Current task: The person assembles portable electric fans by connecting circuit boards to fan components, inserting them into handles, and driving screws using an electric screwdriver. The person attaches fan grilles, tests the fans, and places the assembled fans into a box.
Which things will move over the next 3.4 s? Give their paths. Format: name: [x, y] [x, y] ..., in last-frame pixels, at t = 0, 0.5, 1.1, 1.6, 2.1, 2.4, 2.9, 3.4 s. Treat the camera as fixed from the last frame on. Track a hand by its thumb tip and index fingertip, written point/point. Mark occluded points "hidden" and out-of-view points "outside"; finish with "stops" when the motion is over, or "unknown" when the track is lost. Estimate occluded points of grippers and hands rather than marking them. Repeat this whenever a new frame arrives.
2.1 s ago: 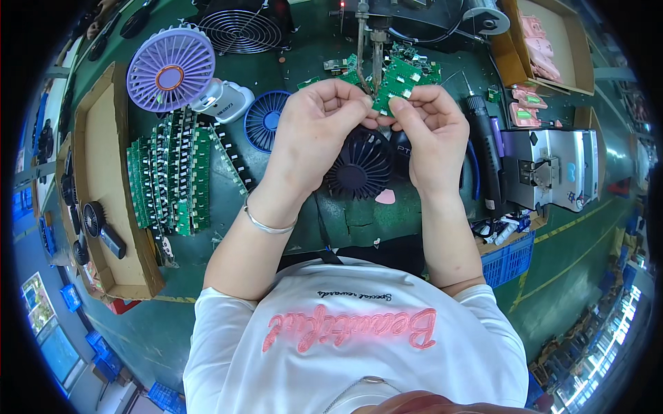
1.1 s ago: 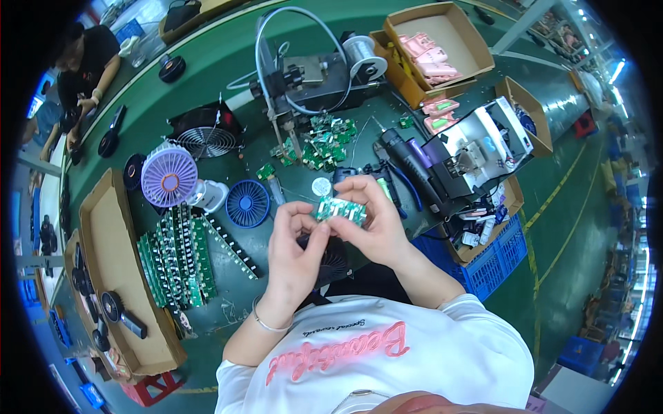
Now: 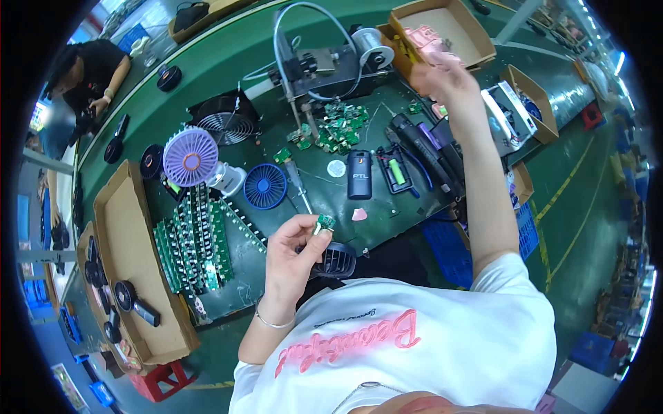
fan handle with green battery: [395, 170] [384, 174] [321, 194] [318, 191] [327, 195] [328, 196] [337, 193] hidden
small green circuit board: [324, 224] [320, 221] [314, 228] [314, 222] [317, 217] [319, 221] [323, 226] [336, 217]
left hand: [329, 234]/[327, 227] [321, 230]/[319, 211] [308, 226]/[314, 215] [304, 222]/[311, 210] [311, 221]/[316, 213] [314, 223]/[317, 218] [317, 225]/[324, 221] [319, 225]/[328, 221]
right hand: [427, 76]/[429, 59] [384, 168]/[378, 165] [333, 223]/[332, 218] [329, 216]/[331, 212] [331, 219]/[336, 214] [333, 220]/[337, 215] [334, 222]/[340, 218] [325, 234]/[327, 213]

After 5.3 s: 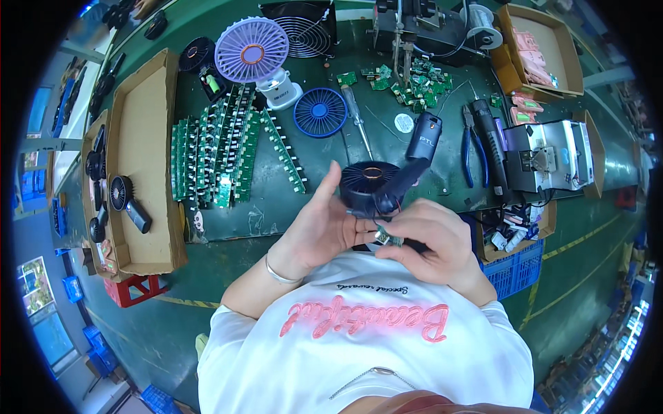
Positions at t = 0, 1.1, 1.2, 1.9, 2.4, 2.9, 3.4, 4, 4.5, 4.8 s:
dark navy fan (head with copper ring): [371, 186] [464, 136] [422, 146] [369, 140] [372, 141] [340, 135] [347, 142] [348, 147] [313, 130] [303, 131]
fan handle with green battery: [414, 244] [356, 217] [353, 216] [352, 225] [360, 228] [358, 220] [361, 226] [365, 227] [356, 211] [352, 205]
small green circuit board: [388, 238] [389, 199] [392, 227] [393, 216] [386, 207] [368, 203] [371, 187] [362, 191] [344, 176] [340, 178]
left hand: [334, 164]/[384, 187] [378, 200]/[383, 191] [382, 215]/[378, 191] [358, 185]/[377, 193] [366, 190]/[381, 200] [342, 180]/[368, 169] [348, 181]/[375, 180] [348, 181]/[374, 187] [332, 172]/[354, 156] [325, 171]/[352, 151]
right hand: [380, 252]/[392, 229] [465, 170]/[436, 143] [446, 165]/[415, 149] [403, 173]/[393, 162] [390, 210]/[384, 188] [378, 205]/[366, 181] [383, 192]/[375, 174] [372, 205]/[364, 200] [359, 199]/[357, 187] [363, 191]/[364, 182]

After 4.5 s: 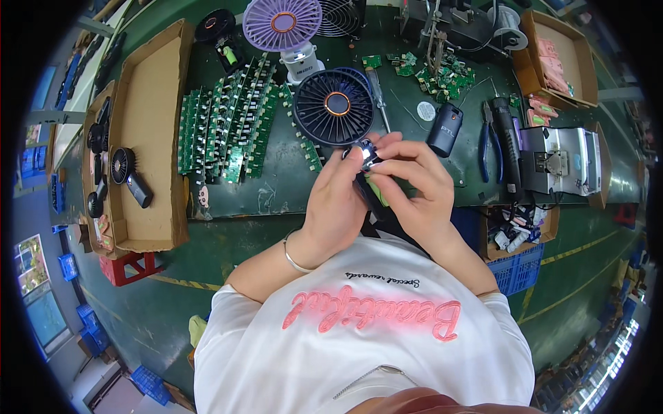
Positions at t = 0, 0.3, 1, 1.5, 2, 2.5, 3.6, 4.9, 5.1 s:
dark navy fan (head with copper ring): [335, 107] [324, 106] [336, 128] [321, 112] [327, 104] [317, 109] [361, 120] [362, 132] [368, 132]
fan handle with green battery: [376, 193] [373, 185] [382, 189] [372, 188] [368, 184] [370, 182] [383, 201] [377, 207] [381, 209]
navy handle cover: [445, 129] [445, 129] [445, 129] [445, 129] [459, 132] [372, 175] [383, 198] hidden hidden
small green circuit board: [367, 155] [362, 157] [374, 167] [360, 161] [356, 154] hidden hidden hidden hidden
black electric screwdriver: [508, 143] [508, 143] [508, 143] [508, 143] [508, 143] [508, 143] [508, 143] [507, 199] [513, 261]
left hand: [355, 149]/[378, 137] [349, 147]/[376, 131] [364, 166]/[380, 130] [363, 159]/[379, 134] [357, 149]/[372, 130] [365, 154]/[358, 125] [393, 184]/[396, 146] [398, 184]/[400, 173] [400, 186]/[402, 175]
right hand: [379, 181]/[380, 168] [384, 172]/[387, 163] [381, 176]/[387, 174] [382, 177]/[397, 152] [455, 144]/[476, 126] [375, 200]/[384, 164] [508, 170]/[477, 166] [469, 185]/[453, 180] [474, 259]/[518, 249]

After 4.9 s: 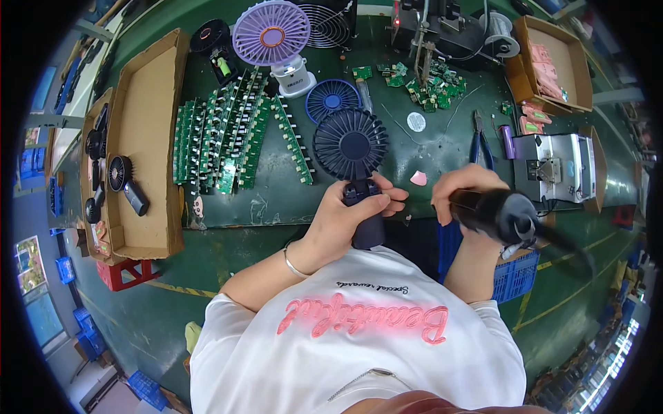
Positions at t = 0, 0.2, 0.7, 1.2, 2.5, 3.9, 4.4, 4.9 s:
dark navy fan (head with copper ring): [351, 144] [357, 144] [358, 155] [359, 150] [154, 108] hidden hidden hidden
fan handle with green battery: [366, 219] [370, 221] [370, 215] [371, 224] [195, 150] hidden hidden hidden
black electric screwdriver: [493, 214] [493, 283] [462, 301] [460, 310] [509, 201] [494, 201] [506, 192] [507, 193]
dark navy handheld fan: [125, 182] [125, 182] [125, 182] [125, 182] [125, 182] [308, 129] [360, 155] [375, 180]
navy handle cover: [137, 199] [137, 199] [137, 199] [137, 199] [137, 199] [324, 195] [371, 208] [354, 234]
left hand: [386, 196]/[389, 185] [389, 198]/[392, 187] [389, 209]/[395, 194] [393, 208]/[393, 194] [208, 144]/[192, 136] [326, 179]/[318, 135] [394, 220]/[380, 165] [340, 207]/[406, 188]
right hand: [456, 199]/[441, 192] [459, 275]/[503, 266] [448, 315]/[456, 305] [435, 318]/[454, 316] [543, 248]/[504, 170] [526, 250]/[476, 167] [540, 239]/[493, 152] [540, 244]/[495, 154]

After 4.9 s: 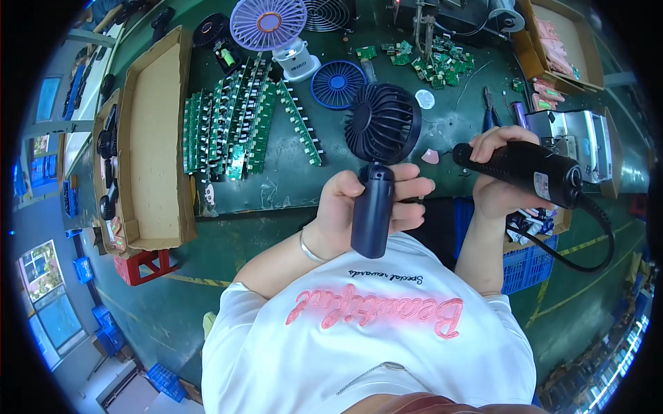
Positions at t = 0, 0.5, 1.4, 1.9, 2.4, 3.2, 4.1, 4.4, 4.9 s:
black electric screwdriver: [520, 170] [510, 164] [513, 165] [513, 165] [510, 166] [507, 177] [445, 255] [458, 253] [492, 247]
dark navy handheld fan: [380, 155] [370, 158] [356, 156] [386, 150] [398, 148] [378, 146] [385, 159] [387, 158] [377, 157]
navy handle cover: [363, 212] [352, 216] [339, 217] [372, 210] [397, 204] [384, 197] hidden hidden hidden
left hand: [347, 186]/[414, 164] [336, 191]/[401, 168] [327, 199]/[357, 181] [384, 227]/[421, 160] [406, 244]/[411, 154] [405, 223]/[402, 161] [410, 200]/[415, 195] [408, 200]/[414, 196] [407, 200]/[413, 182]
right hand: [555, 222]/[504, 128] [553, 221]/[502, 120] [552, 224]/[503, 125] [553, 227]/[506, 125] [556, 225]/[505, 123] [569, 242]/[524, 141] [486, 281]/[497, 263] [510, 302]/[502, 264] [515, 278]/[534, 254]

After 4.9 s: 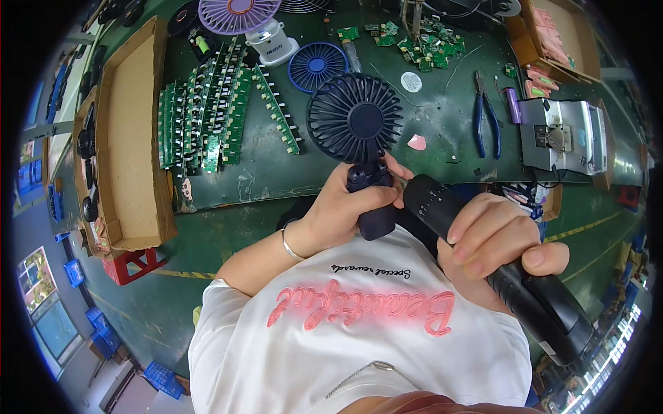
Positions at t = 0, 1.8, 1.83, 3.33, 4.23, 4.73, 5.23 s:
black electric screwdriver: [497, 267] [503, 108] stops
dark navy handheld fan: [360, 145] [342, 142] [342, 143] [355, 146] [391, 148] [394, 152] [396, 153]
navy handle cover: hidden [366, 179] [367, 179] [442, 117] [441, 99] stops
left hand: [393, 191]/[400, 172] [362, 154]/[365, 139] [363, 156]/[365, 141] [356, 145]/[377, 160] [381, 171]/[400, 177] [379, 176]/[408, 182] [368, 186]/[407, 194]
right hand: [514, 285]/[534, 260] [359, 186]/[377, 146] [359, 187]/[377, 148] [430, 118]/[454, 98] [417, 131]/[412, 126] [420, 137]/[424, 119] [410, 155]/[433, 121]

